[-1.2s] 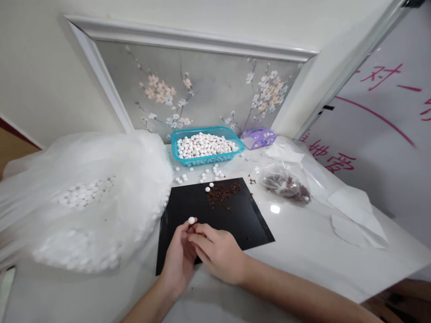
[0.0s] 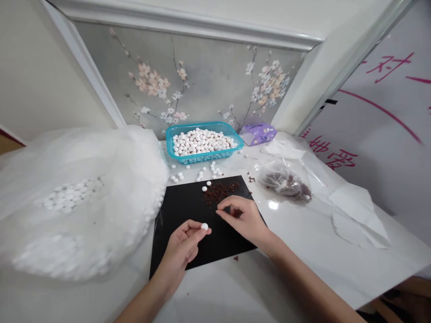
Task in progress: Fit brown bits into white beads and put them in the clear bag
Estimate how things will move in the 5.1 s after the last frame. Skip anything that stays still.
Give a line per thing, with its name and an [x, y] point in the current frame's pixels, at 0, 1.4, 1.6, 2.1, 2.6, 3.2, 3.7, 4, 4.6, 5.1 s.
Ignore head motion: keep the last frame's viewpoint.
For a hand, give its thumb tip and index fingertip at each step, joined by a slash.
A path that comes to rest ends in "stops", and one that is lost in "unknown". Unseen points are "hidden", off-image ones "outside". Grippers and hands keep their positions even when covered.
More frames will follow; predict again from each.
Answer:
white bead: [204, 227] [205, 225] [204, 226] hidden hidden [221, 207] stops
white bead: hidden hidden hidden hidden hidden hidden [193, 233] [203, 227] [207, 224] [207, 224]
left hand: [206, 226]/[202, 229] [205, 225]/[206, 229] [205, 226]/[205, 229] [205, 226]/[206, 231] [206, 227]/[208, 229] [202, 234]/[202, 218] [200, 221]/[201, 223] [207, 227]/[206, 223] [207, 225]/[210, 223] [206, 224]/[210, 224]
right hand: [220, 211]/[219, 212] [210, 236]/[206, 220] [209, 236]/[206, 221] [209, 236]/[209, 215] [209, 235]/[209, 223] [239, 198]/[237, 193] [235, 202]/[228, 197] [225, 200]/[219, 198] [226, 208]/[223, 212] [217, 222]/[219, 230]

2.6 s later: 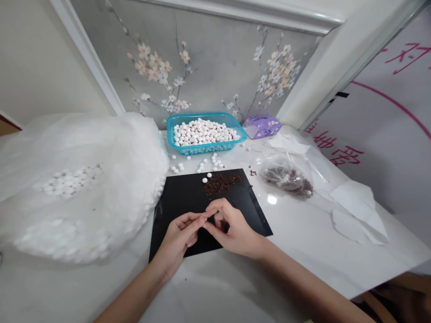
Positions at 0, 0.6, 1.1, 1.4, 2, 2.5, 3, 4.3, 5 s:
white bead: hidden hidden [191, 222] [201, 217] [205, 215] [205, 214] [206, 215] [208, 220] [211, 226]
left hand: [204, 217]/[206, 220] [199, 224]/[201, 208] [198, 211]/[200, 213] [205, 217]/[204, 214] [205, 215]/[208, 213] [204, 214]/[208, 215] [205, 218]/[208, 215] [207, 222]/[213, 215] [210, 229]/[215, 229]
right hand: [207, 225]/[207, 213] [238, 190]/[237, 185] [234, 193]/[228, 189] [224, 192]/[218, 189] [224, 200]/[222, 204] [215, 212]/[217, 220] [211, 218]/[215, 226] [211, 230]/[216, 225] [213, 235]/[223, 219]

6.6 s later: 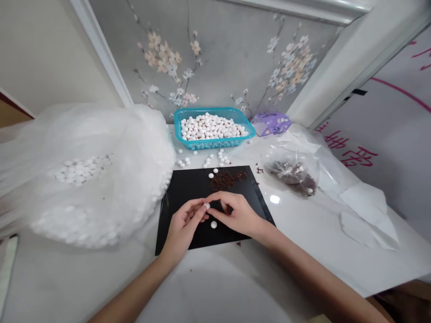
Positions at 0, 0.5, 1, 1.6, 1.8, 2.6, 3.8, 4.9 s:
white bead: [207, 206] [206, 206] [205, 204] [206, 205] [206, 206] [207, 208] [207, 208] [211, 214]
left hand: [206, 206]/[208, 201] [207, 208]/[204, 202] [205, 207]/[205, 199] [205, 209]/[207, 199] [206, 209]/[209, 200] [208, 211]/[208, 203] [207, 209]/[206, 216] [209, 217]/[213, 213]
right hand: [212, 208]/[206, 202] [221, 200]/[218, 204] [212, 206]/[213, 210] [210, 207]/[213, 210] [211, 208]/[214, 210] [209, 209]/[214, 211] [212, 201]/[213, 197] [250, 145]/[252, 140]

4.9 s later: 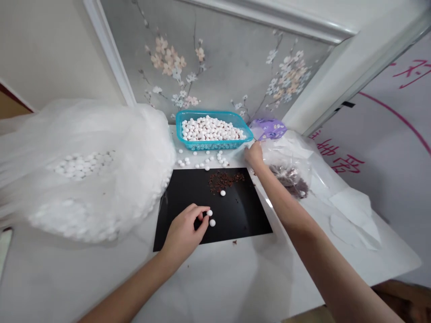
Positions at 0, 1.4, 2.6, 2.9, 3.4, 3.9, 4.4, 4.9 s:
white bead: hidden hidden hidden hidden hidden [204, 184] [199, 199] [200, 198]
left hand: [207, 216]/[211, 211] [205, 206]/[205, 202] [207, 209]/[207, 206] [205, 204]/[206, 199] [207, 208]/[208, 201] [200, 200]/[202, 192] [202, 200]/[200, 197] [200, 200]/[201, 197]
right hand: [248, 149]/[250, 144] [245, 179]/[244, 181] [209, 209]/[215, 210] [218, 189]/[222, 188] [227, 166]/[225, 164] [207, 184]/[205, 180] [219, 188]/[215, 187] [212, 187]/[211, 191]

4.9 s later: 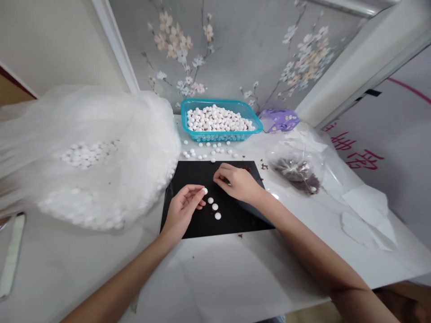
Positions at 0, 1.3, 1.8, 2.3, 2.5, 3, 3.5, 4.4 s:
right hand: [217, 180]/[216, 183] [205, 196]/[206, 190] [218, 194]/[209, 186] [226, 183]/[217, 184] [222, 186]/[217, 188] [212, 186]/[207, 188] [212, 189]/[208, 191] [208, 196]/[203, 191]

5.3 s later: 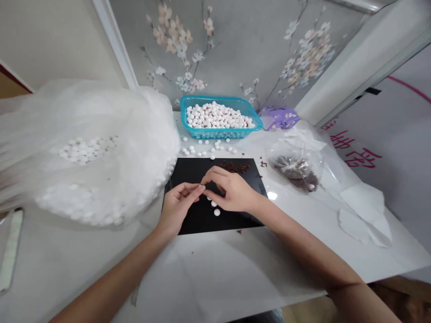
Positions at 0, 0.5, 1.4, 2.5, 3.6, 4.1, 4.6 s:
white bead: [202, 186] [205, 191] [212, 184] [212, 184] [212, 184] [212, 184] hidden
white bead: [212, 156] [209, 167] [203, 186] [197, 182] [198, 184] [202, 190] [206, 192]
right hand: [207, 191]/[202, 187] [210, 159]/[208, 156] [219, 175]/[218, 175] [201, 182]/[204, 183] [202, 186]/[205, 183] [207, 155]/[205, 151] [202, 179]/[199, 175]

